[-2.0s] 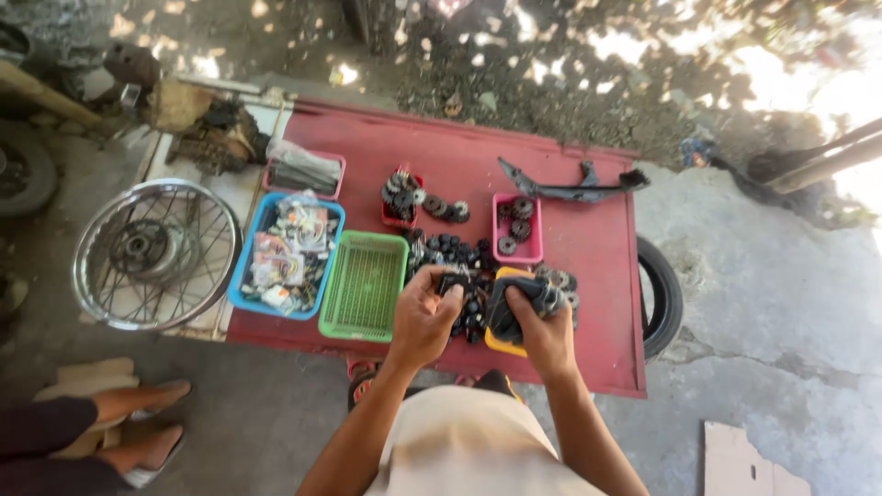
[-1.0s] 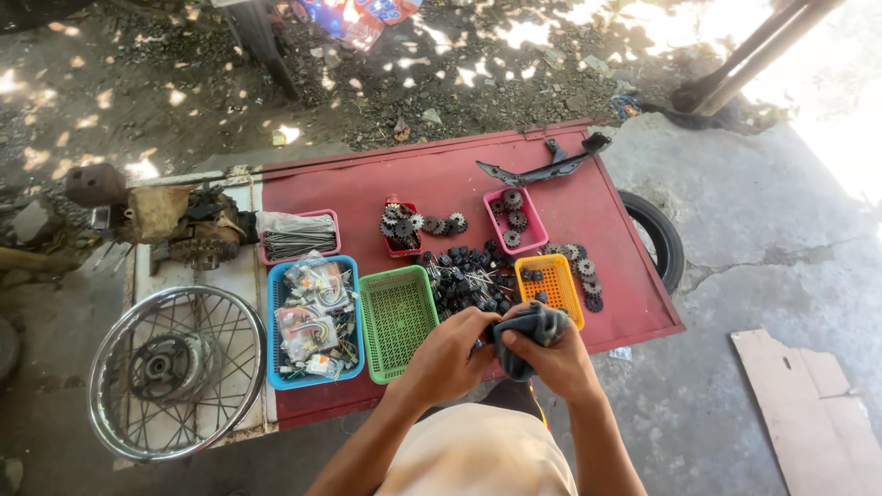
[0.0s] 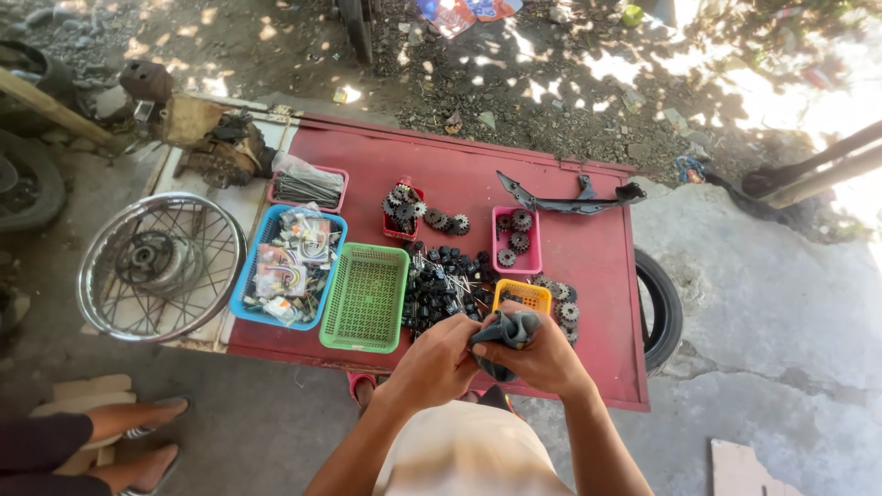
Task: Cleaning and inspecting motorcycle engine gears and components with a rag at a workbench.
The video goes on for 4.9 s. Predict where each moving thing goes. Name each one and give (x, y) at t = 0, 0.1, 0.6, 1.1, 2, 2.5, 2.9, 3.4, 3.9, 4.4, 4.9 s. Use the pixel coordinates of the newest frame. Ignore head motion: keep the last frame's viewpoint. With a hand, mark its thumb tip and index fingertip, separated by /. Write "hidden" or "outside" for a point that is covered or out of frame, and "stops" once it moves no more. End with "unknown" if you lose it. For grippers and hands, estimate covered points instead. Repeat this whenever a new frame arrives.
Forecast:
dark grey rag: (506, 339) (509, 330) (438, 287) (450, 300) (493, 313) (454, 303) (449, 324) (470, 298) (510, 299) (450, 305) (432, 309)
small black relay: hidden hidden (402, 280) (410, 285) (462, 306) hidden hidden hidden (450, 301) (405, 266) (383, 255)
left hand: (480, 358)/(483, 342) (477, 355)/(485, 329) (410, 291)/(416, 277) (414, 289)/(419, 274) (453, 320)/(458, 300) (415, 308)/(419, 288) (407, 317)/(411, 299) (438, 301)/(434, 291) (457, 311)/(452, 285) (412, 284)/(413, 248) (379, 260)/(401, 236)
right hand: (477, 353)/(484, 337) (484, 345)/(492, 328) (403, 294)/(416, 283) (419, 299)/(426, 285) (479, 311)/(468, 292) (444, 297)/(437, 284) (442, 316)/(439, 301) (455, 284)/(455, 284) (492, 284)/(489, 286) (417, 290)/(418, 279) (405, 290)/(409, 277)

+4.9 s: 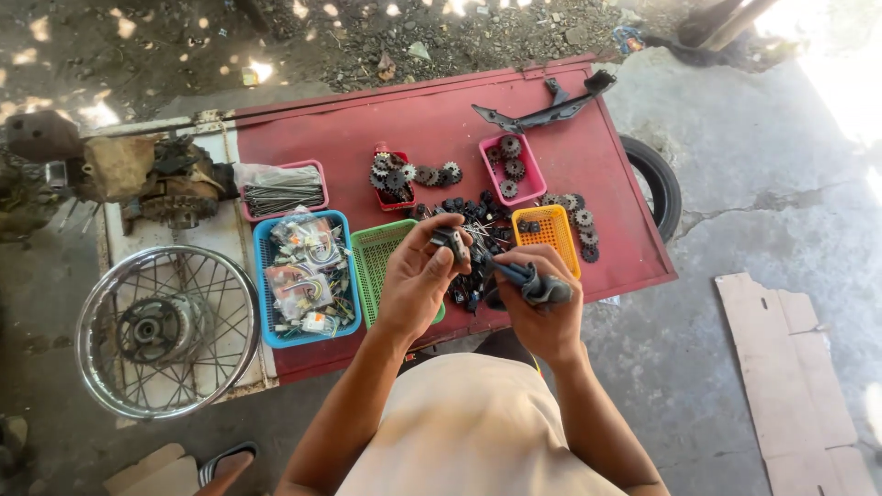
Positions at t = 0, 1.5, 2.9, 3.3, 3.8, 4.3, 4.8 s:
dark grey rag: (532, 282) (550, 239) (561, 262) (559, 257) (489, 273) (487, 291) (533, 283)
small black relay: (449, 244) (488, 258) (515, 267) (500, 263) (441, 256) (435, 262) (476, 258)
left hand: (450, 251)/(458, 218) (500, 281)/(483, 235) (511, 280)/(518, 245) (503, 281)/(497, 243) (430, 266)/(437, 238) (423, 268)/(431, 236) (467, 269)/(478, 232)
right hand: (494, 273)/(494, 259) (532, 227)/(522, 230) (532, 264)/(527, 261) (533, 265)/(531, 270) (458, 260)/(450, 248) (447, 280)/(450, 257) (495, 278)/(499, 255)

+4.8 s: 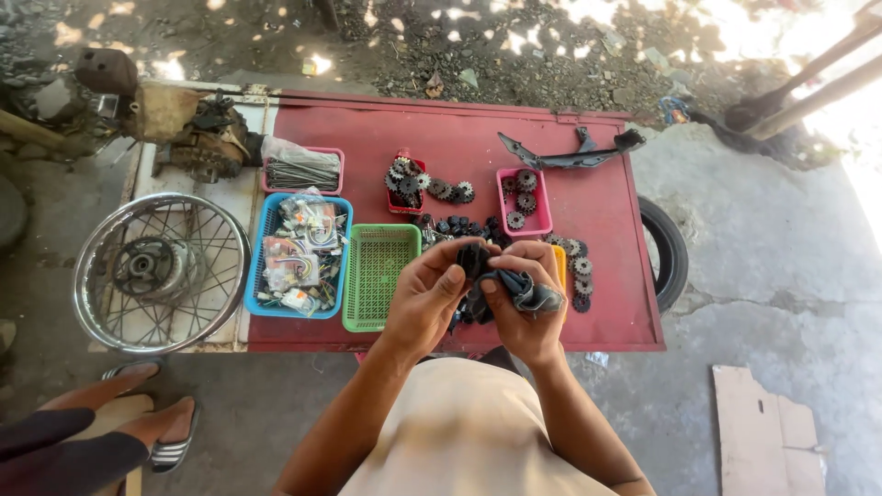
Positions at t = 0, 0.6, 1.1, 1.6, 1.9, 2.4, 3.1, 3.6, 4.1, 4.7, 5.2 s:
dark grey rag: (517, 291) (551, 289) (507, 283) (456, 292) (504, 332) (531, 334) (523, 340) (534, 286) (501, 311) (551, 295) (562, 307)
small black relay: (471, 259) (493, 292) (447, 264) (422, 271) (473, 312) (512, 329) (516, 324) hidden hidden hidden hidden
small black relay: hidden hidden hidden hidden hidden hidden (456, 300) (484, 266) (475, 283) (511, 279) (511, 288)
left hand: (461, 266)/(479, 237) (479, 295)/(500, 269) (447, 280)/(448, 238) (410, 285)/(421, 257) (469, 323)/(473, 300) (517, 332)/(510, 324) (462, 305)/(456, 296) (480, 267)/(484, 255) (472, 288)/(484, 271) (511, 294)/(522, 272) (505, 297)/(515, 275)
right hand: (483, 279)/(491, 259) (522, 285)/(519, 271) (475, 276)/(474, 264) (433, 274)/(435, 260) (502, 315)/(496, 312) (521, 320)/(523, 327) (516, 331)/(517, 344) (522, 271)/(521, 270) (476, 299)/(486, 276) (530, 291)/(525, 274) (536, 310)/(525, 283)

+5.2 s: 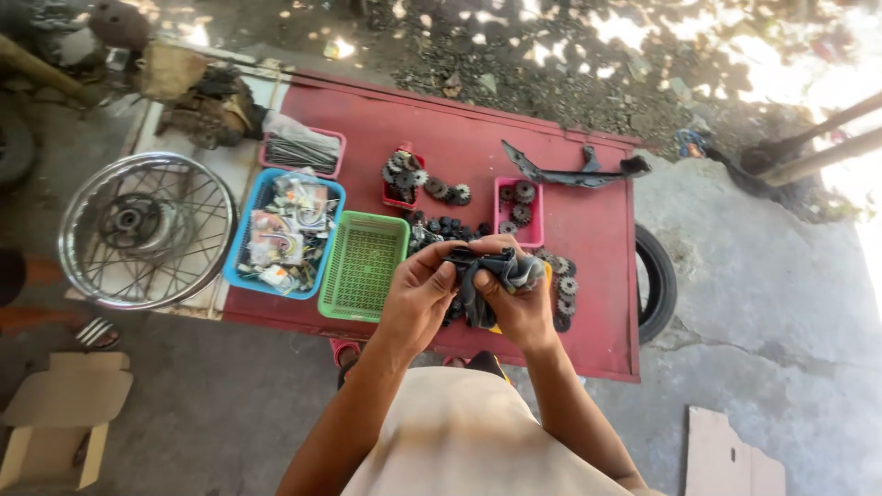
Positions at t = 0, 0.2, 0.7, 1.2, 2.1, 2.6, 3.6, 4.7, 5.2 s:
dark grey rag: (499, 276) (489, 267) (463, 270) (450, 282) (496, 276) (478, 267) (470, 286) (469, 264) (447, 282)
small black relay: (459, 258) (451, 256) (415, 238) (430, 243) (457, 274) (420, 242) (442, 260) (405, 218) (411, 236)
left hand: (451, 265)/(466, 246) (444, 264)/(462, 246) (395, 240)/(419, 223) (415, 248)/(445, 229) (457, 287)/(469, 260) (407, 246)/(434, 228) (435, 267)/(446, 260) (394, 224)/(408, 214) (401, 243)/(417, 229)
right hand: (472, 274)/(468, 251) (470, 256)/(461, 248) (460, 250)/(455, 240) (409, 267)/(437, 241) (471, 275)/(474, 269) (468, 244)/(468, 233) (440, 277)/(447, 255) (449, 251)/(454, 262) (424, 253)/(438, 256)

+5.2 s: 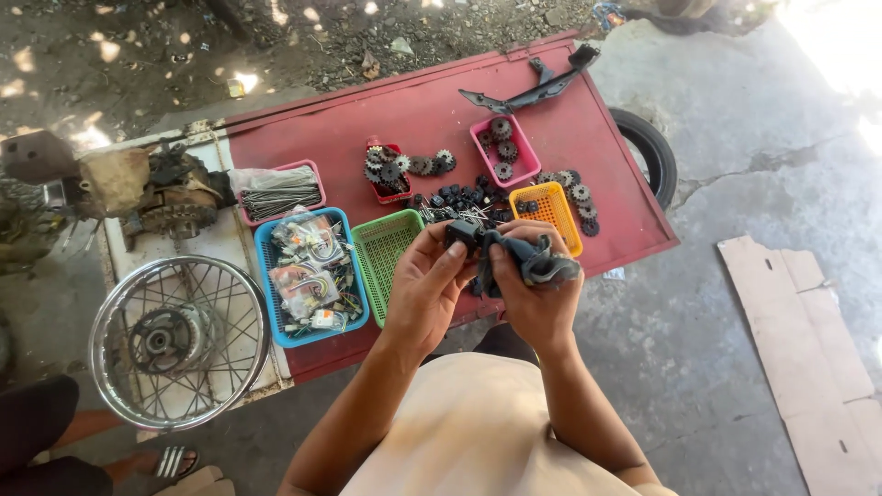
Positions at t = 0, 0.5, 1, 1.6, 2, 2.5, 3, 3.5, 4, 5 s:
dark grey rag: (525, 263) (561, 265) (594, 250) (519, 255) (514, 260) (523, 238) (570, 231) (544, 247) (496, 267) (568, 224)
small black relay: (463, 236) (492, 229) (515, 242) (455, 228) (454, 238) (456, 226) (483, 236) (450, 233) (415, 248) (498, 242)
left hand: (459, 246)/(463, 226) (495, 242)/(494, 221) (528, 255)/(507, 235) (462, 243)/(452, 219) (457, 257)/(450, 235) (465, 238)/(448, 219) (484, 249)/(476, 232) (443, 245)/(446, 209) (419, 268)/(418, 230) (511, 255)/(490, 221)
right hand: (491, 245)/(505, 243) (528, 252)/(531, 249) (546, 246)/(553, 239) (478, 244)/(480, 237) (470, 248)/(471, 245) (476, 234)/(477, 226) (528, 246)/(529, 238) (488, 253)/(492, 241) (443, 260)/(447, 245) (517, 239)/(516, 236)

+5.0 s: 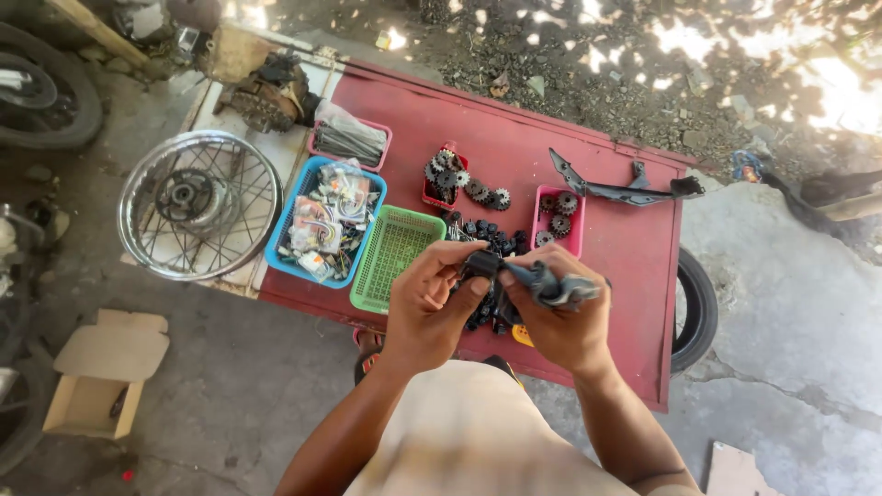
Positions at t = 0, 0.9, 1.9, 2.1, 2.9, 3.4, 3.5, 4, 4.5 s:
dark grey rag: (551, 285) (484, 280) (555, 306) (551, 297) (445, 262) (479, 265) (490, 266) (555, 287) (564, 290)
small black relay: (484, 263) (430, 231) (479, 250) (467, 253) (428, 242) (453, 241) (461, 241) (518, 264) hidden
left hand: (487, 279)/(488, 243) (413, 222)/(452, 215) (469, 257)/(478, 234) (447, 250)/(466, 234) (416, 239)/(449, 225) (442, 240)/(472, 228) (450, 242)/(480, 231) (510, 269)/(534, 252) (521, 269)/(543, 253)
right hand: (502, 272)/(502, 269) (462, 255)/(467, 247) (528, 285)/(530, 272) (541, 286)/(535, 270) (411, 243)/(442, 219) (452, 253)/(467, 239) (465, 255)/(478, 240) (530, 275)/(536, 262) (543, 279)/(541, 266)

